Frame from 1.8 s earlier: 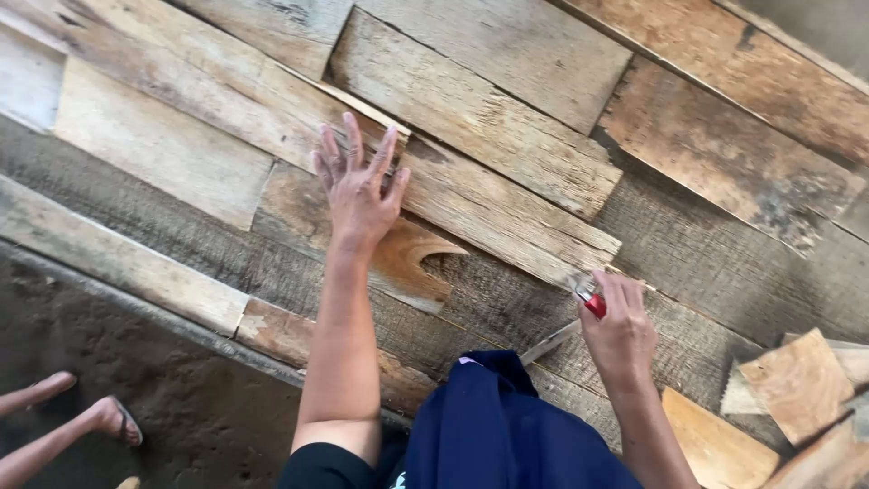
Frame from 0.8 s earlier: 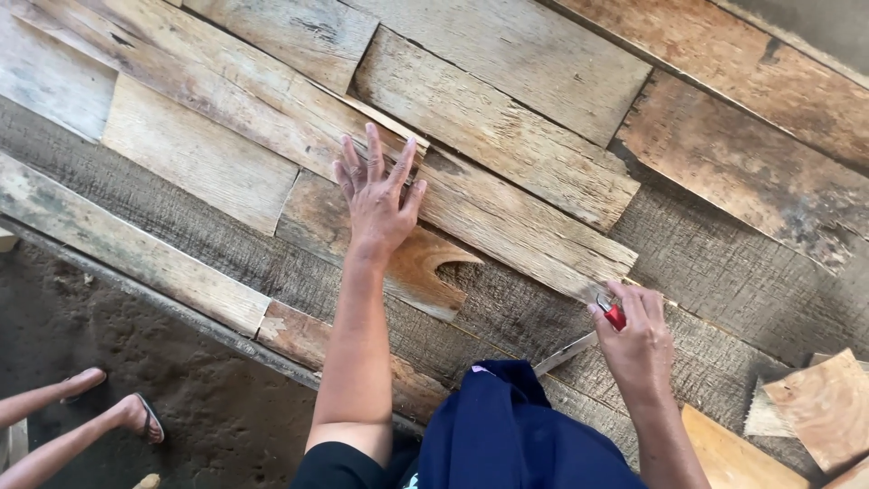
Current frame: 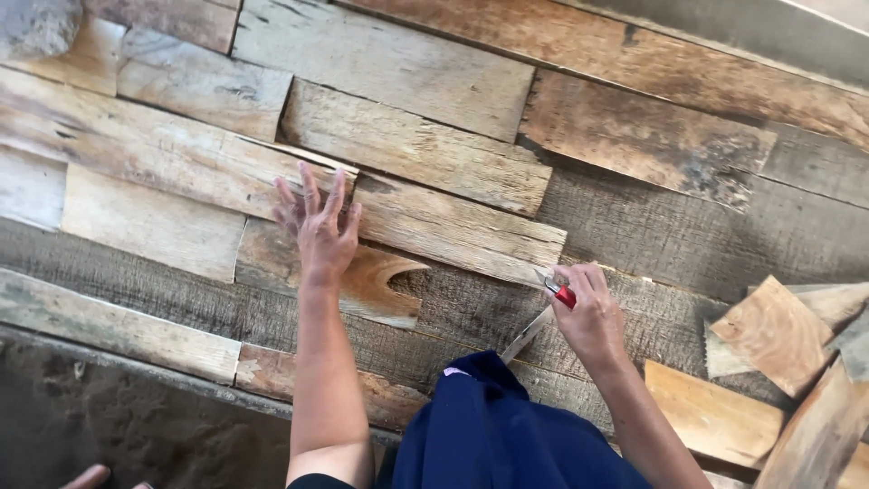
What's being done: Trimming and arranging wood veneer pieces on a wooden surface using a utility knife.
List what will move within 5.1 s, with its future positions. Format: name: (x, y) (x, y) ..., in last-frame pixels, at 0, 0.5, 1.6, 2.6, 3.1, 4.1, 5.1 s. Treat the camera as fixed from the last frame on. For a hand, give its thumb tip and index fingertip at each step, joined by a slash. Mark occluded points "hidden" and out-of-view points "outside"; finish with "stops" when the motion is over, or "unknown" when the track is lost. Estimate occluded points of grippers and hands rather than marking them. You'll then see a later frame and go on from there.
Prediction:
red utility knife: (563, 295) (585, 347) (830, 450) outside (664, 443) (614, 402) (783, 451)
thin grayish wood strip: (528, 333) (553, 305) (778, 427) outside stops
long golden-tan veneer with a pale end: (819, 432) (819, 432) (809, 427) (844, 312) (564, 305) (553, 347) (594, 369)
left hand: (359, 205)/(345, 171) (521, 357)/(501, 336) (638, 393)/(624, 352) (742, 469)/(740, 405) (539, 319)/(539, 306) (552, 393)/(569, 362) (613, 429)/(638, 374)
right hand: (546, 294)/(552, 273) (575, 350)/(573, 334) (807, 448)/(832, 442) outside (652, 442)/(647, 413) (612, 404)/(603, 363) (746, 427)/(761, 430)

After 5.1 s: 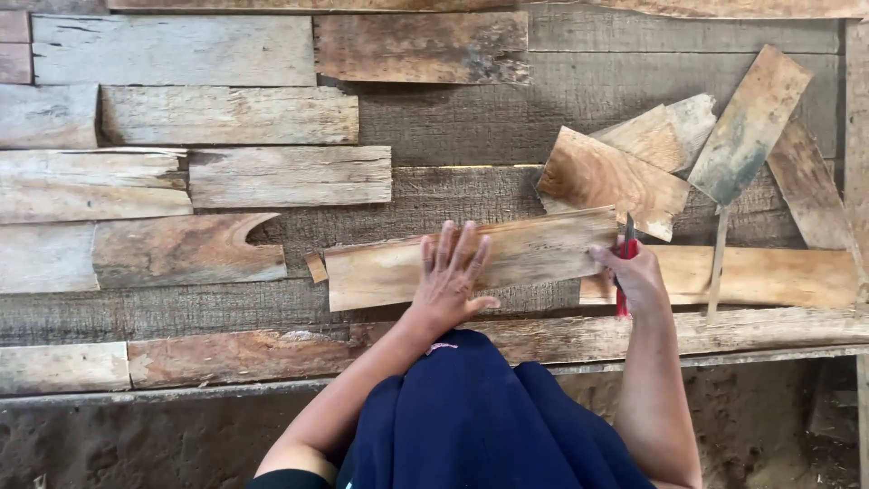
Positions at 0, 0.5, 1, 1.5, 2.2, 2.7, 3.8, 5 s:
red utility knife: (626, 261) (630, 254) (620, 255) (549, 275) (538, 271) (572, 286) (718, 162) (816, 137)
long golden-tan veneer with a pale end: (468, 258) (473, 258) (473, 258) (473, 258) (469, 261) (472, 247) (736, 104) (787, 88)
left hand: (494, 299)/(489, 239) (501, 283)/(501, 247) (501, 284)/(502, 248) (468, 309)/(459, 251) (440, 304)/(439, 252) (420, 285)/(447, 248) (556, 197)/(553, 146) (621, 102)/(618, 111)
right hand: (593, 253)/(608, 252) (604, 253)/(622, 261) (598, 259)/(613, 260) (535, 277)/(542, 250) (540, 284)/(524, 252) (550, 273)/(555, 270) (729, 121)/(746, 132) (823, 107)/(843, 106)

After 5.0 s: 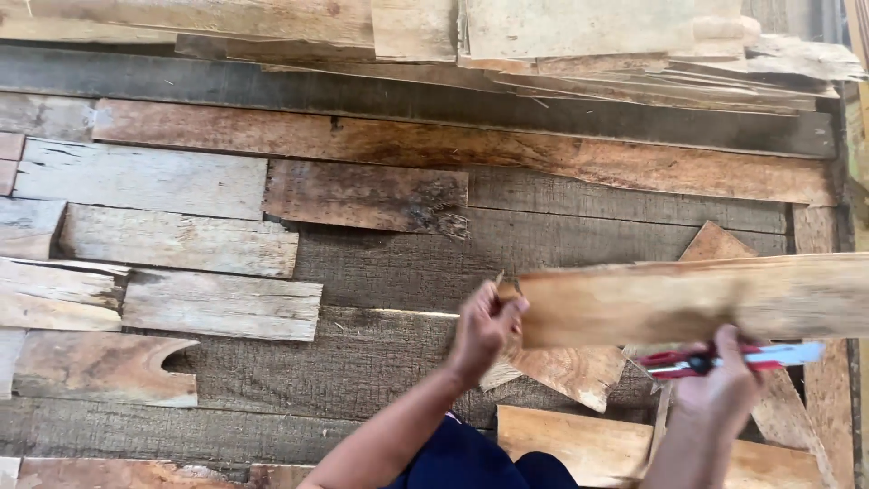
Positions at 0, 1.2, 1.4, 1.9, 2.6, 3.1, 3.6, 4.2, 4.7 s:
red utility knife: (720, 360) (613, 265) (614, 266) (618, 266) (671, 270) (712, 272) (739, 280) (792, 309) (843, 339)
long golden-tan veneer with a pale end: (693, 302) (610, 209) (610, 211) (602, 208) stops
tan veneer with a gray-green stain: (713, 247) (713, 247) (713, 247) (713, 247) (702, 299) (732, 327) (739, 322) (728, 321) (792, 312)
left hand: (519, 299)/(516, 306) (471, 218)/(465, 184) (475, 219)/(473, 188) (489, 231)/(477, 192) stops
right hand: (724, 332)/(745, 333) (615, 234)/(631, 239) (612, 235)/(625, 241) (612, 235)/(618, 243) (648, 273)/(655, 270) (693, 279)/(713, 274) (704, 269)/(758, 284) (750, 306)/(767, 323) (823, 297)/(842, 312)

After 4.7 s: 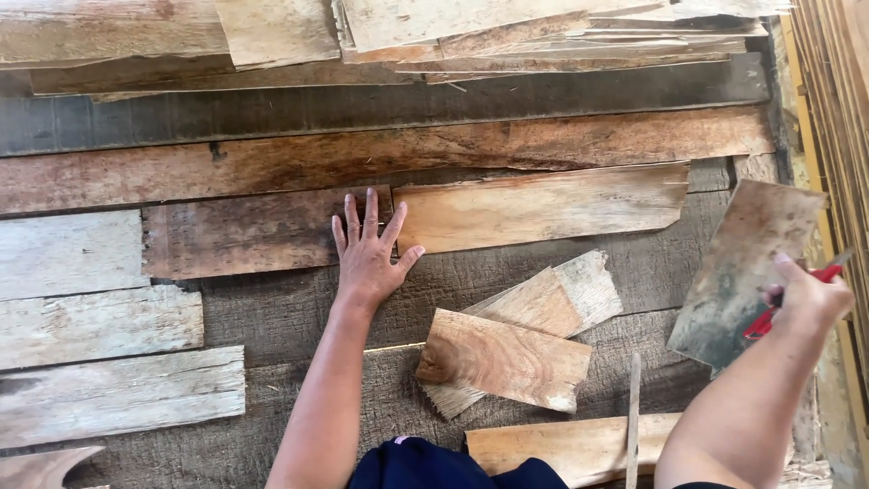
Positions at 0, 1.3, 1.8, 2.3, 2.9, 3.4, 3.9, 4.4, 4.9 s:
red utility knife: (798, 295) (688, 199) (667, 195) (667, 195) (667, 198) (688, 205) (612, 359) (685, 422) (673, 416)
short reddish swirl-grain veneer: (504, 360) (504, 360) (504, 360) (504, 360) (504, 360) (504, 360) (506, 359) (570, 430) (590, 440)
short brown straight-grain veneer: (530, 307) (530, 307) (530, 307) (530, 307) (530, 307) (530, 307) (530, 307) (499, 337) (507, 345)
left hand: (422, 250)/(404, 202) (421, 247)/(405, 203) (423, 244)/(404, 199) (422, 247)/(404, 201) (422, 245)/(403, 200) (420, 244)/(401, 200) (436, 326)/(423, 306) (451, 431)/(457, 398) (442, 390)/(440, 379)
right hand: (775, 255)/(795, 267) (655, 207)/(679, 201) (655, 198)/(677, 185) (654, 199)/(674, 184) (656, 201)/(675, 189) (668, 203)/(693, 190) (593, 361)/(598, 354) (648, 417)/(658, 385) (645, 406)/(656, 379)

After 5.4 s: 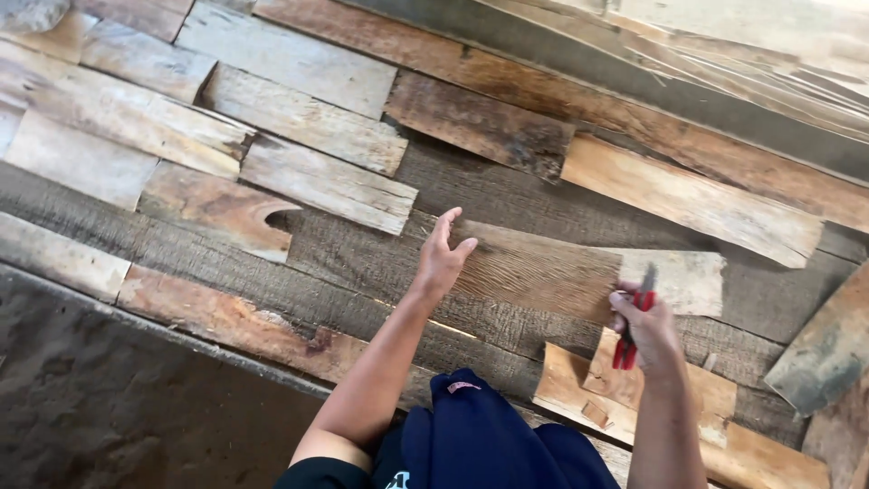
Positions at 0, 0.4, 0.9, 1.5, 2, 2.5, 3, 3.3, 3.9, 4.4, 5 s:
red utility knife: (635, 323) (595, 277) (587, 282) (593, 289) (580, 307) (521, 231) (518, 224) (518, 218) (522, 250) (525, 284) (530, 336)
short brown straight-grain veneer: (535, 276) (482, 292) (509, 284) (502, 294) (499, 271) (496, 270) stops
short whitish veneer: (661, 281) (646, 287) (649, 305) stops
left hand: (474, 240)/(459, 210) (431, 241)/(433, 217) (479, 218)/(485, 190) (503, 268)/(518, 263) (489, 281)/(468, 260) (504, 348)/(505, 279) (489, 346)/(499, 278) (485, 343)/(500, 277) (487, 337)/(500, 275) (489, 343)/(497, 279) (492, 345)/(501, 274)
right hand: (612, 299)/(617, 288) (583, 289)/(585, 252) (572, 291)/(578, 281) (573, 288)/(580, 280) (575, 284)/(573, 290) (513, 229)/(522, 233) (511, 222)/(519, 225) (510, 224)/(519, 227) (516, 252)/(526, 254) (523, 293)/(529, 294) (523, 342)/(531, 347)

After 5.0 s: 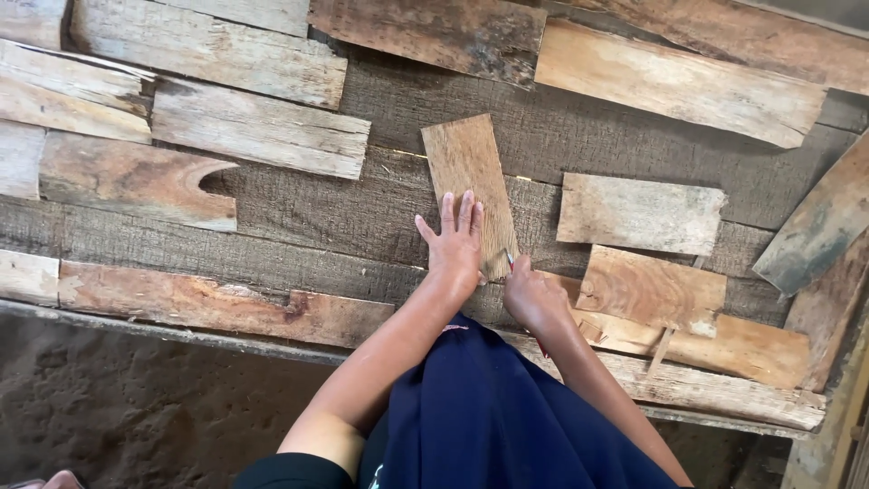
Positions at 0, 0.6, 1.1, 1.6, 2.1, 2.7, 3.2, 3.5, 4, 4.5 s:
red utility knife: (516, 269) (506, 225) (511, 252) (518, 279) (524, 269) (603, 240) (564, 194) (533, 157) (519, 140) (519, 132)
short brown straight-grain veneer: (470, 197) (466, 197) (469, 197) (466, 198) (462, 200) (450, 196) (466, 143) (441, 114) (429, 104) (431, 103)
thin tan veneer offcut: hidden hidden hidden (509, 193) (512, 195) (583, 180) (592, 197) (598, 206) stops
left hand: (478, 282)/(478, 207) (473, 282)/(476, 210) (471, 251)/(478, 207) (480, 284)/(479, 207) (470, 212)/(470, 177) (416, 134)/(417, 136) (365, 113)/(364, 97) (329, 105)/(330, 74) (335, 107)/(340, 83) (336, 108)/(341, 85)
right hand: (509, 277)/(518, 279) (500, 235)/(510, 239) (511, 266)/(519, 265) (518, 295)/(525, 296) (514, 280)/(522, 275) (568, 243)/(583, 249) (543, 170)/(552, 161) (514, 140)/(524, 131) (503, 123)/(515, 111) (498, 126)/(512, 111)

